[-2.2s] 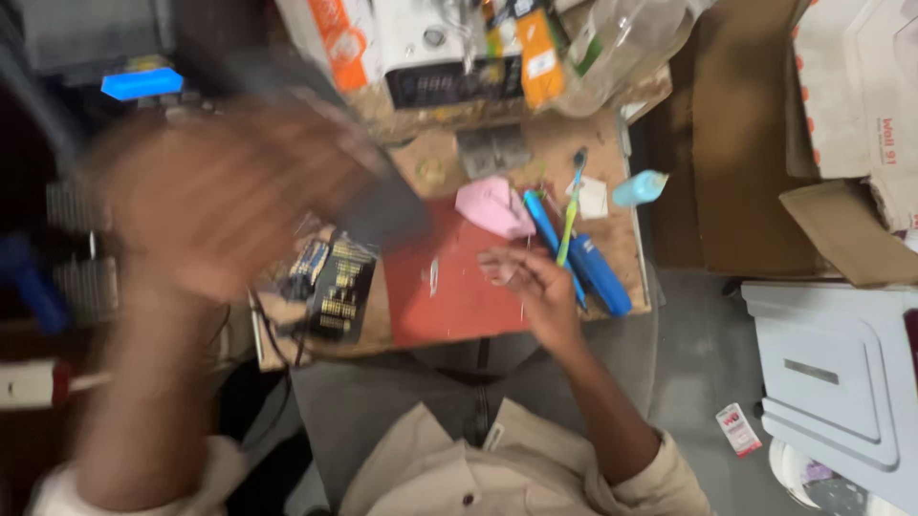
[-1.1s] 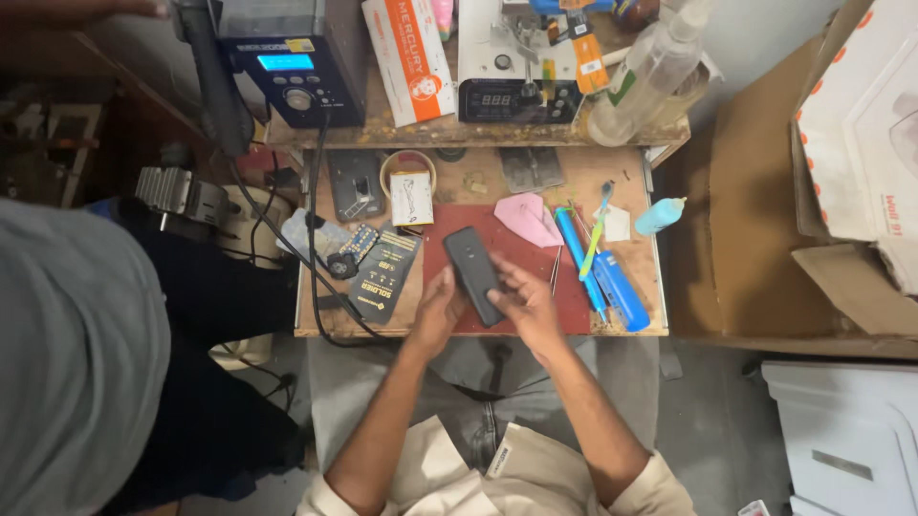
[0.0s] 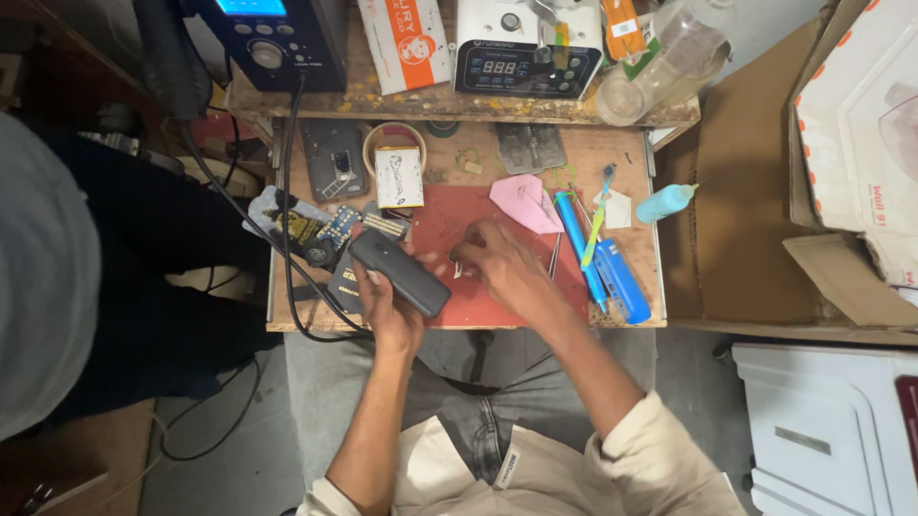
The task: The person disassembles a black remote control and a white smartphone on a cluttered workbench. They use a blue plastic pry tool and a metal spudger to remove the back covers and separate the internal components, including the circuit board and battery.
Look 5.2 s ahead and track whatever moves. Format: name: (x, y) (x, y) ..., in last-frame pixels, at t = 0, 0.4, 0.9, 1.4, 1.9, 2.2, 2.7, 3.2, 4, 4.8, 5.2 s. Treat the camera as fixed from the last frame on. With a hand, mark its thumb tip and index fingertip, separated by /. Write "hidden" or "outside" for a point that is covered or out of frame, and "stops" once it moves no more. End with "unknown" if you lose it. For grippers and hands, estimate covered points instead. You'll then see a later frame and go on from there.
black keypad phone: (400, 272) (405, 278) (409, 278) (427, 277) (437, 273) (438, 273) (436, 273) (440, 274) (453, 281) (442, 276) (442, 274)
left hand: (372, 273)/(357, 229) (374, 274)/(370, 228) (381, 269)/(379, 227) (403, 270)/(398, 228) (432, 269)/(402, 225) (428, 269)/(408, 232) (424, 265)/(414, 231) (444, 278)/(412, 231) (442, 277)/(456, 245) (415, 264)/(455, 255) (421, 268)/(445, 256)
right hand: (469, 274)/(457, 260) (465, 275)/(461, 261) (493, 250)/(487, 241) (492, 262)/(486, 246) (473, 323)/(463, 287) (473, 326)/(459, 290) (466, 329)/(456, 295) (480, 329)/(464, 287) (542, 266)/(543, 235) (508, 263)/(520, 250) (447, 318)/(435, 277)

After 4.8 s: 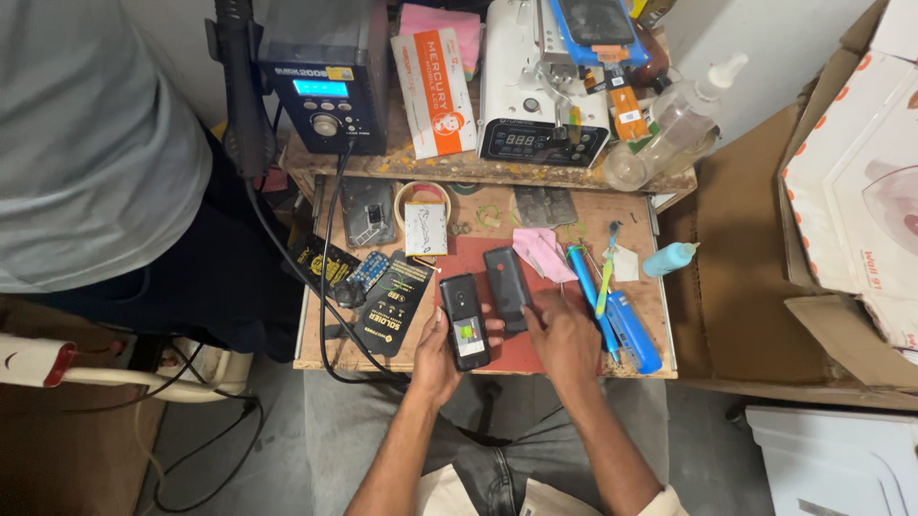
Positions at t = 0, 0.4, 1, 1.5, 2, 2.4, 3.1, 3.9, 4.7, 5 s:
black keypad phone: (465, 321) (464, 319) (463, 320) (461, 312) (483, 327) (489, 331) (488, 321) stops
black phone back cover: (508, 288) (509, 287) (509, 287) (503, 285) (489, 278) (493, 272) stops
phone battery with white and green label: (468, 335) (469, 340) (525, 299) (506, 291) (494, 273) stops
black tool case with clear lid: hidden hidden hidden hidden hidden hidden outside (319, 196) (500, 385) (485, 323)
left hand: (440, 309)/(476, 301) (444, 313)/(466, 303) (436, 305)/(469, 293) (443, 312)/(434, 271) (471, 356)/(458, 302) (478, 337)/(461, 296) (197, 180)/(70, 143) (307, 282)/(186, 205) (448, 355)/(498, 349) (462, 328)/(465, 298)
right hand: (526, 310)/(537, 299) (470, 361)/(461, 321) (531, 292)/(524, 278) (507, 324)/(509, 291) (518, 307)/(508, 277) (513, 327)/(510, 300) (502, 336)/(493, 314) (522, 335)/(517, 301) (515, 341)/(514, 297) (501, 370)/(503, 322)

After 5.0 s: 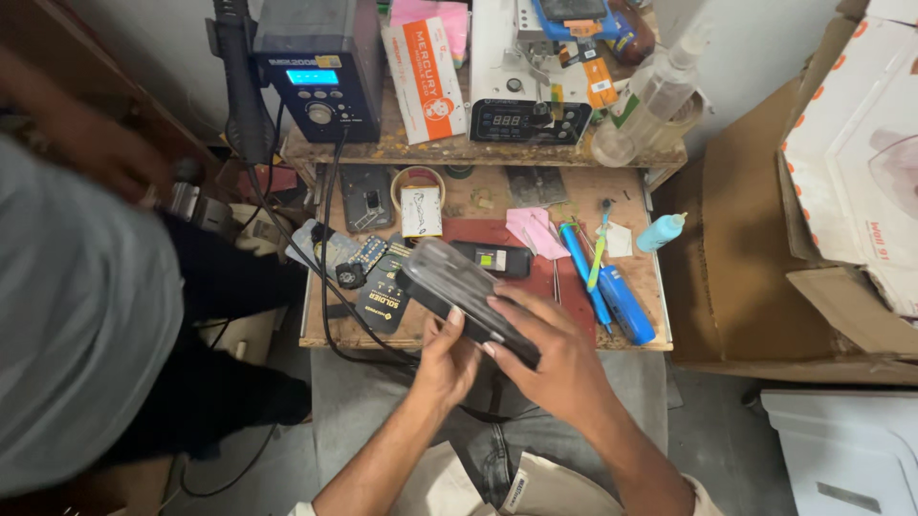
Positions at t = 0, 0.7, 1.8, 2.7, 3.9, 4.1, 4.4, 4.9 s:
black tool case with clear lid: (476, 304) (489, 296) (489, 296) (497, 308) (498, 218) stops
left hand: (457, 312)/(461, 285) (482, 326)/(466, 265) (504, 323)/(472, 277) (476, 342)/(466, 298) (456, 289)/(453, 259) (459, 292)/(457, 268) (459, 296)/(462, 279) (443, 289)/(446, 269)
right hand: (493, 350)/(494, 302) (510, 339)/(469, 311) (496, 331)/(456, 286) (548, 252)/(541, 244) (544, 170)/(539, 153) (544, 176)/(542, 145) (519, 211)/(519, 198) (486, 212)/(484, 195)

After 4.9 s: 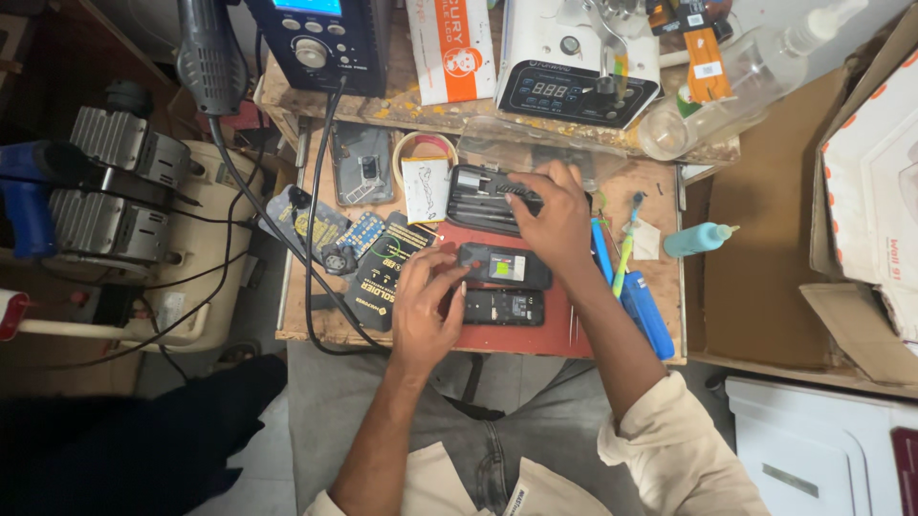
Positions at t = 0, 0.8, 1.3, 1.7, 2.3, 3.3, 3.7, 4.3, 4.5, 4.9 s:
black keypad phone: (501, 307) (501, 307) (501, 307) (501, 307) (501, 307) (461, 310) (464, 307) (499, 304) stops
blue pen-shaped electric screwdriver: (602, 258) (602, 258) (602, 258) (602, 258) (602, 258) (602, 258) (602, 258) (602, 258) (602, 258) (613, 280)
small metal screwdriver bit: hidden hidden hidden hidden (495, 311) hidden hidden (500, 318) (513, 337) (518, 336)
left hand: (458, 289)/(464, 267) (460, 291)/(464, 266) (460, 292)/(464, 266) (457, 292)/(463, 265) (454, 351)/(457, 285) (451, 343)/(454, 290) (452, 340)/(457, 287) (491, 343)/(488, 317) (506, 336)/(508, 326) (517, 334)/(514, 334)
right hand: (511, 199)/(512, 179) (505, 196)/(505, 180) (507, 192)/(510, 186) (514, 188)/(517, 181) (507, 311)/(490, 302) (471, 328)/(457, 325) (470, 330)/(458, 325) (508, 314)/(511, 307) (518, 339)/(519, 332) (613, 338)/(636, 326)

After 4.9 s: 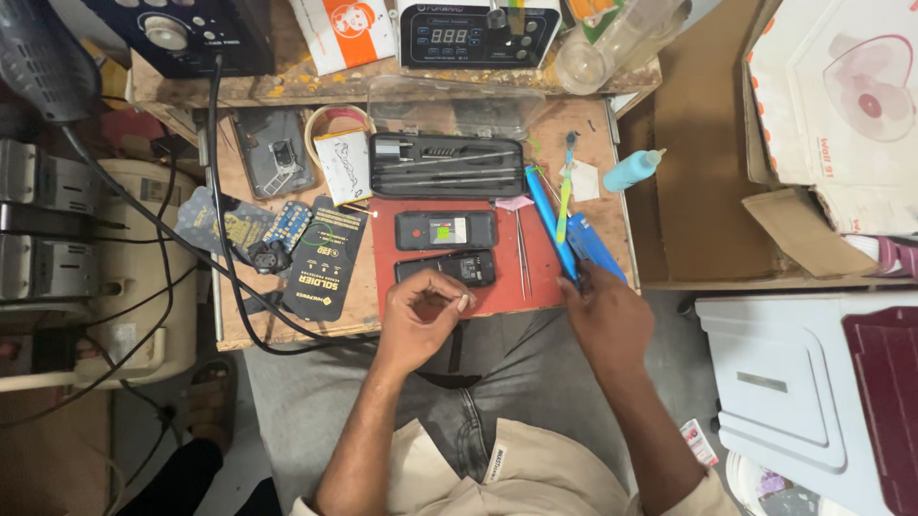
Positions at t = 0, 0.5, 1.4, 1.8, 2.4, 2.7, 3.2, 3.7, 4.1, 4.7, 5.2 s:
blue pen-shaped electric screwdriver: (551, 225) (563, 265) (269, 284) (292, 281) (294, 281) (302, 283) (493, 197) (516, 256) (520, 246) (437, 250) (412, 263)
small metal screwdriver bit: (462, 300) hidden hidden hidden (336, 306) (344, 309) (369, 297) (402, 290) (403, 298) hidden hidden
left hand: (462, 298)/(457, 298) (490, 315)/(490, 311) (278, 319)/(285, 311) (320, 311)/(324, 306) (331, 312)/(331, 303) (341, 321)/(341, 313) (375, 298)/(370, 291) (394, 295)/(390, 289) (419, 303)/(408, 291) (402, 326)/(390, 256) (405, 325)/(396, 263)
right hand: (561, 283)/(583, 266) (593, 312)/(567, 320) (488, 305)/(482, 298) (457, 164)/(455, 158) (426, 146)/(425, 145) (439, 184)/(436, 171) (479, 263)/(454, 237) (458, 284)/(476, 254) (454, 284)/(482, 246) (422, 284)/(462, 210) (409, 292)/(422, 235)

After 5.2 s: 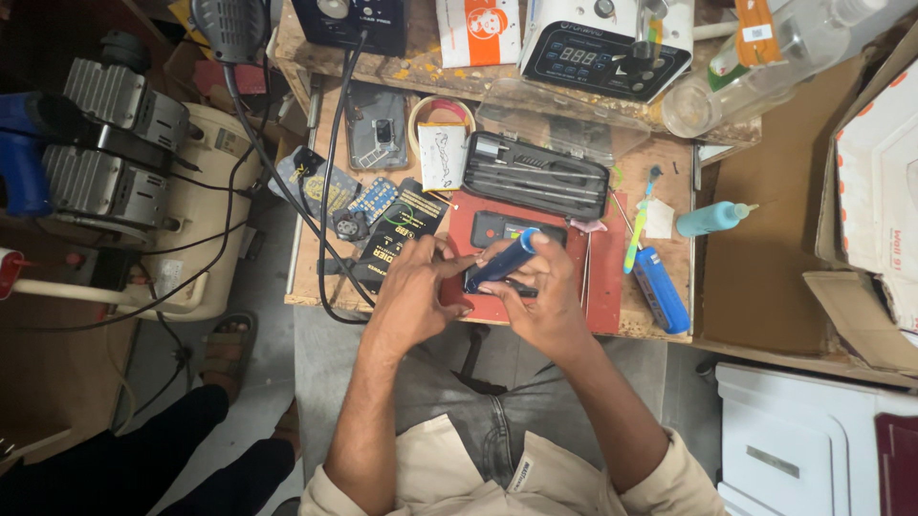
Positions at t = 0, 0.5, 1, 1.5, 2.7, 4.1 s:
black keypad phone: (502, 282) (501, 283) (501, 317) (501, 272) (500, 279) (519, 281)
blue pen-shaped electric screwdriver: (503, 259) (489, 266) (489, 268) (494, 265) (496, 268) (606, 229)
left hand: (467, 318)/(475, 257) (462, 318)/(470, 262) (471, 317)/(476, 265) (483, 297)/(476, 249) (466, 315)/(473, 253) (500, 257)/(495, 249)
right hand: (485, 286)/(529, 234) (470, 290)/(492, 255) (482, 283)/(496, 250) (481, 285)/(506, 245) (498, 278)/(515, 246) (619, 224)/(697, 198)

